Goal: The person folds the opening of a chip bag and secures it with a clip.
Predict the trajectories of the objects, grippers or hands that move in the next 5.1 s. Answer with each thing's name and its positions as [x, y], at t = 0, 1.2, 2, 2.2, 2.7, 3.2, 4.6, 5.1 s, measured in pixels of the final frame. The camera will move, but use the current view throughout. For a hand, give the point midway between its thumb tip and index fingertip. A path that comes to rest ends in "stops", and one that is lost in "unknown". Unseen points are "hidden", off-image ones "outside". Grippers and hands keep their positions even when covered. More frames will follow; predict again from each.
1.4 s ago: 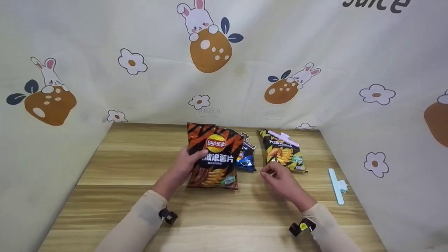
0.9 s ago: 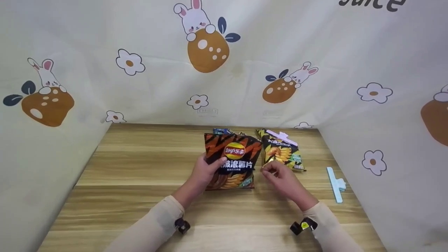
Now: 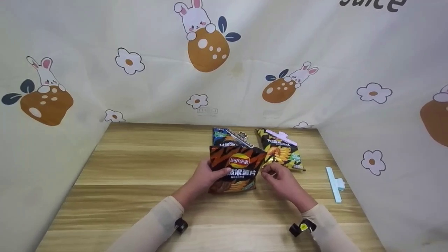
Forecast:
left hand: [228, 163] [232, 165] [238, 151] [242, 157] [240, 164] [238, 162] [238, 160] [243, 157]
right hand: [260, 176] [246, 171] [246, 171] [246, 171] [246, 171] [251, 169] [262, 165] [264, 166]

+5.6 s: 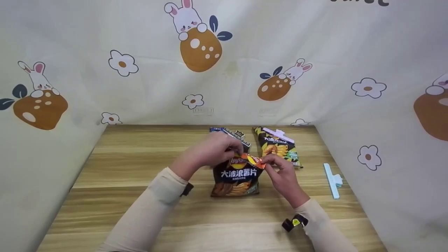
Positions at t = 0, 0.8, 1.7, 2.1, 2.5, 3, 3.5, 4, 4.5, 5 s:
right hand: [260, 166] [255, 165] [254, 168] [255, 167] [255, 167] [273, 160] [332, 168] [332, 180] [332, 178] [326, 179]

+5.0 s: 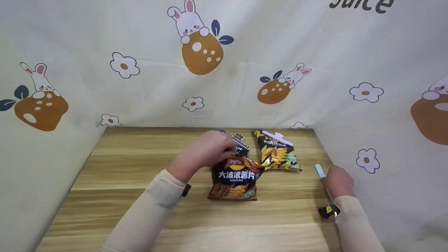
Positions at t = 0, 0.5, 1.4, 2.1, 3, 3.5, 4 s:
light blue bag clip: [325, 181] [310, 173] [268, 158] [255, 162] stops
right hand: [325, 182] [311, 170] [270, 160] [257, 164] stops

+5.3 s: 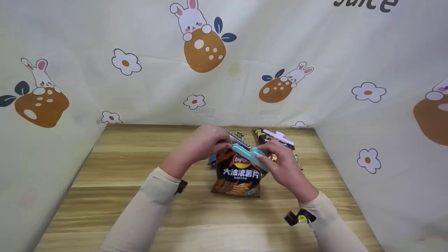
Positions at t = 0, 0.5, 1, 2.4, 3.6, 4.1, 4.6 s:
orange and black chip bag: [237, 171] [238, 171] [238, 171] [230, 167] [193, 149] [182, 145] [175, 139]
light blue bag clip: [251, 156] [251, 156] [250, 155] [242, 146] [207, 128] [192, 122] [185, 118]
left hand: [228, 149] [229, 148] [227, 168] [219, 183] [181, 157] [170, 150] [160, 143]
right hand: [253, 156] [252, 155] [253, 155] [244, 144] [208, 125] [199, 127] [192, 129]

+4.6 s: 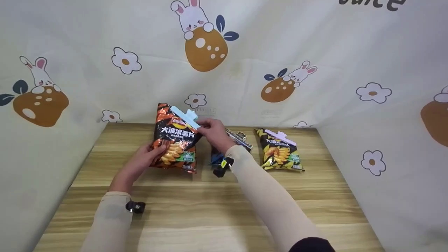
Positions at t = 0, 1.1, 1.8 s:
orange and black chip bag: [176, 139] [175, 146] [175, 149]
light blue bag clip: [186, 118] [184, 129] [186, 133]
right hand: [193, 129] [190, 141] [190, 143]

